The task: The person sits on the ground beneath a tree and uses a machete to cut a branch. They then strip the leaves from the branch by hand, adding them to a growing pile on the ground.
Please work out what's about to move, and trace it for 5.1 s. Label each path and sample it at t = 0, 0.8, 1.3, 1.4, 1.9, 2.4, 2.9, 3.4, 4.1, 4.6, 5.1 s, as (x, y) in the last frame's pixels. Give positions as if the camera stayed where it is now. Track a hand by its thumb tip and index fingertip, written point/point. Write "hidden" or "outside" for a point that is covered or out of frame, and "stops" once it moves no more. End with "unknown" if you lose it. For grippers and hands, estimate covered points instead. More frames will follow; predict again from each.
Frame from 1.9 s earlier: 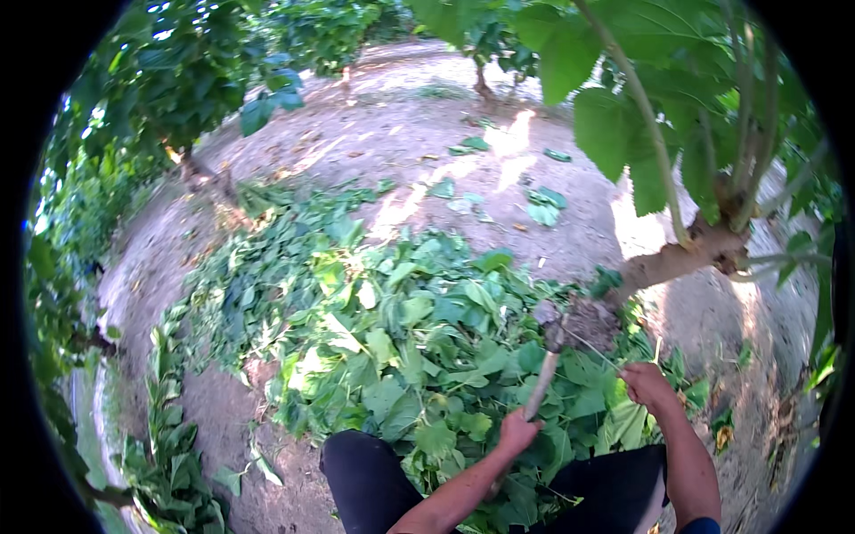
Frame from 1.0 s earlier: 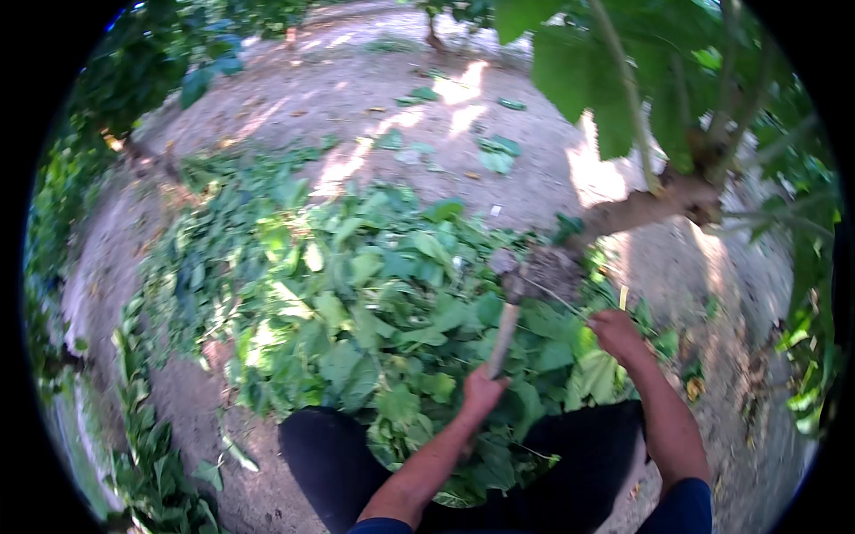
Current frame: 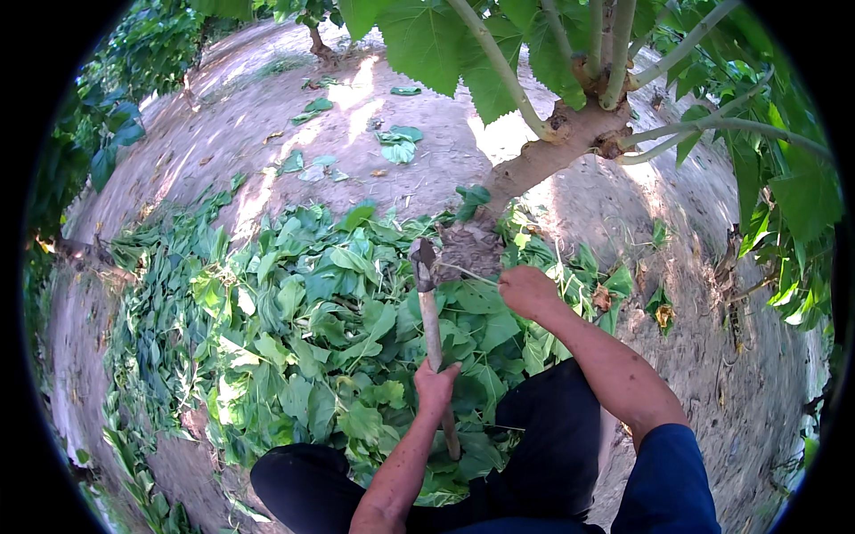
wooden-handled sickle: (433, 342) (432, 339) (429, 333) (438, 341) (434, 339) (432, 338) (428, 324) (440, 341) stops
thin green twig: (473, 275) (463, 273) (461, 272) (465, 275) (461, 272) (456, 271) (449, 267) (452, 273) (464, 271) (454, 272) (461, 271)
right hand: (506, 287)/(504, 288) (502, 292)/(500, 290) (499, 293)/(499, 290) (500, 292)/(499, 289) (495, 290)/(495, 287) (486, 287)/(484, 287) (481, 285)/(480, 285) (478, 287)/(479, 287) (493, 281)/(491, 282) (479, 282)/(476, 281) (489, 280)/(492, 283)

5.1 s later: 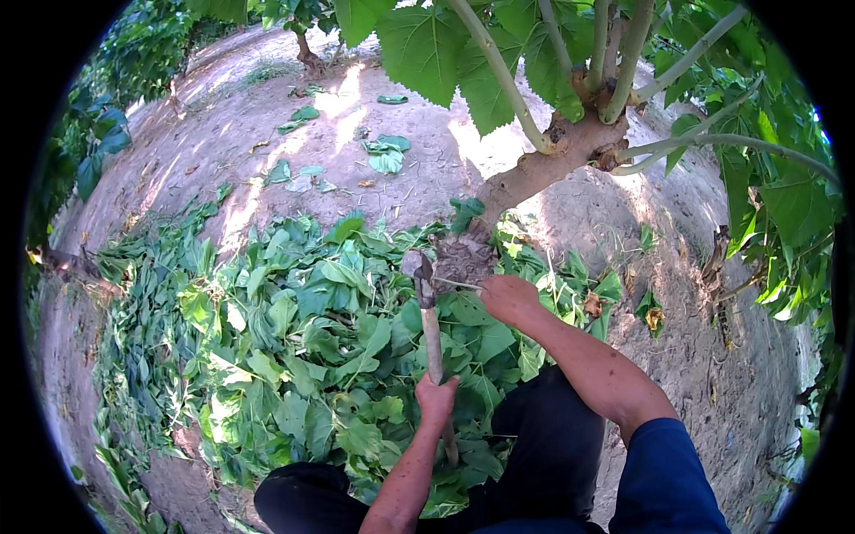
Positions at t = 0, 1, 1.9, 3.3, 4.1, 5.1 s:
right hand: (487, 293)/(489, 296) (488, 288)/(488, 291) (476, 289)/(477, 290) (464, 287)/(471, 288) stops

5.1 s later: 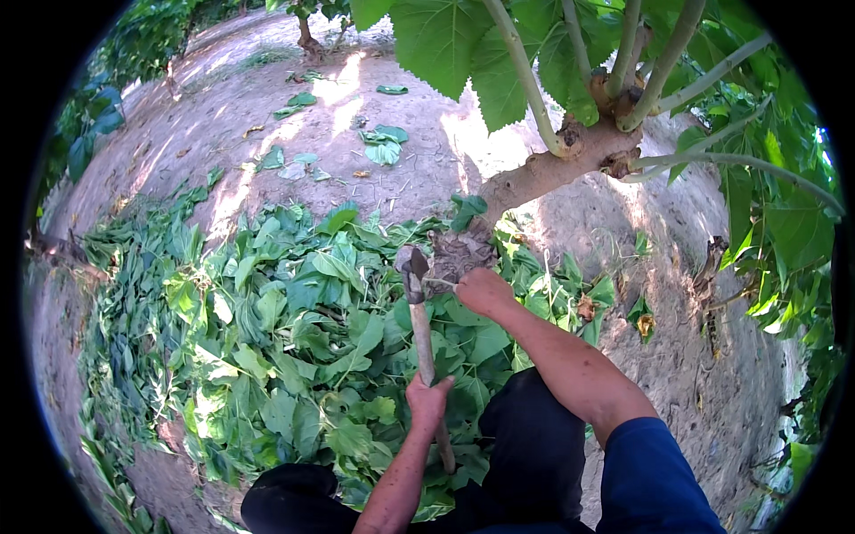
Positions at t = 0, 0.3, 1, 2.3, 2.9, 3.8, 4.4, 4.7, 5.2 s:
wooden-handled sickle: (423, 347) (426, 347) (430, 353) (409, 360) (429, 353) (426, 351) (418, 345) (430, 353) (423, 350)
right hand: (461, 287)/(464, 290) (462, 283)/(464, 287) (462, 285)/(464, 286) (455, 277)/(457, 278) (454, 277)/(458, 279) (456, 281)/(458, 285) (448, 281)/(452, 287) (452, 283)/(454, 286) (445, 279)/(449, 283)

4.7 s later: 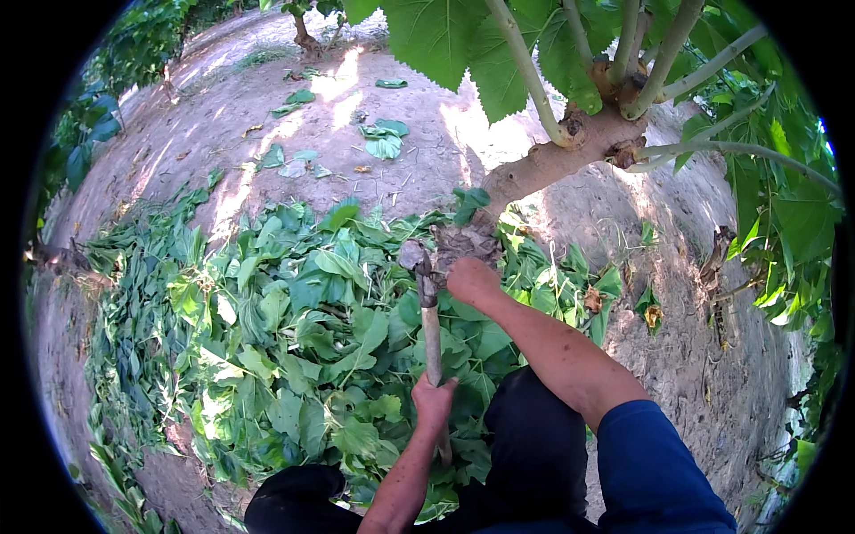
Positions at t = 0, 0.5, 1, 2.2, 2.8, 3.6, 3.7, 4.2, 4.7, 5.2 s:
wooden-handled sickle: (433, 350) (425, 346) (430, 344) (425, 399) (424, 386) (389, 380) (388, 379) (431, 407) (440, 420) (415, 424)
left hand: (451, 380)/(444, 375) (448, 371)/(437, 372) (450, 375)/(439, 370) (446, 416)/(433, 411) (454, 415)/(441, 409) (424, 398)/(410, 388) (423, 399)/(409, 388) (457, 443)/(443, 433) (458, 454)/(448, 448) (446, 447)/(440, 444)
right hand: (452, 277)/(455, 281) (445, 274)/(449, 278) (449, 274)/(450, 276) (489, 275)/(488, 273) (497, 295)/(499, 289) (501, 309)/(495, 301) (501, 307)/(495, 300) (498, 303)/(494, 294) stops

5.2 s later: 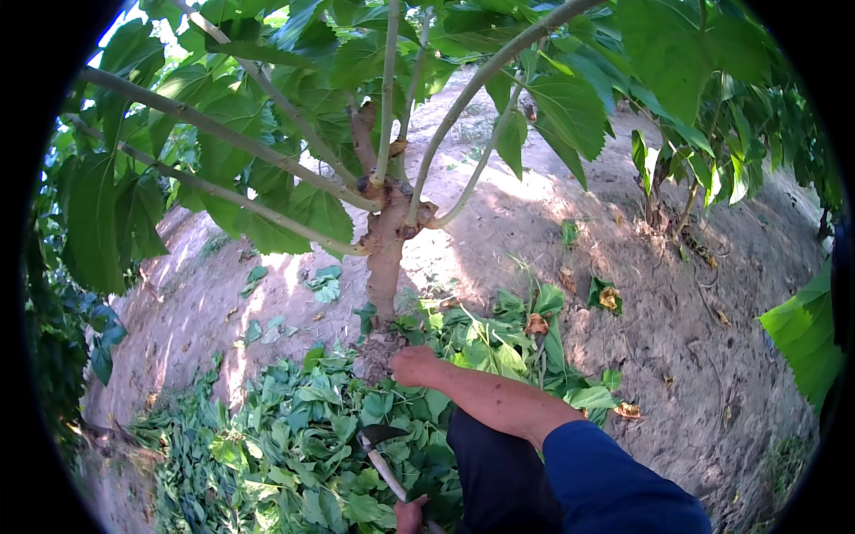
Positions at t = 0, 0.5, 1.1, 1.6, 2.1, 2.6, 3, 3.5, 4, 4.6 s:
left hand: (427, 495)/(423, 495) (431, 502)/(425, 496) (436, 500)/(431, 497) (425, 506)/(420, 505) (425, 505)/(421, 505) (424, 507)/(420, 508) (423, 505)/(413, 504) (336, 483)/(328, 477) (276, 511)/(278, 509) (382, 446)/(383, 445)

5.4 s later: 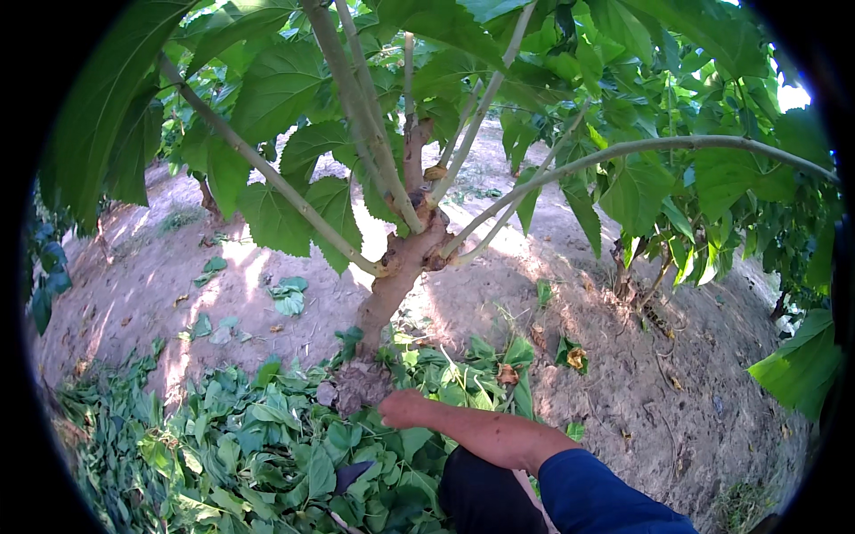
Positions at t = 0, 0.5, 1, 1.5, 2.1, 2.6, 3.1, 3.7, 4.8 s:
left hand: (361, 472)/(359, 469) (360, 471)/(357, 467) (360, 469)/(357, 464) (342, 482)/(337, 475) outside outside/(274, 527) outside outside (285, 525)/(280, 526)

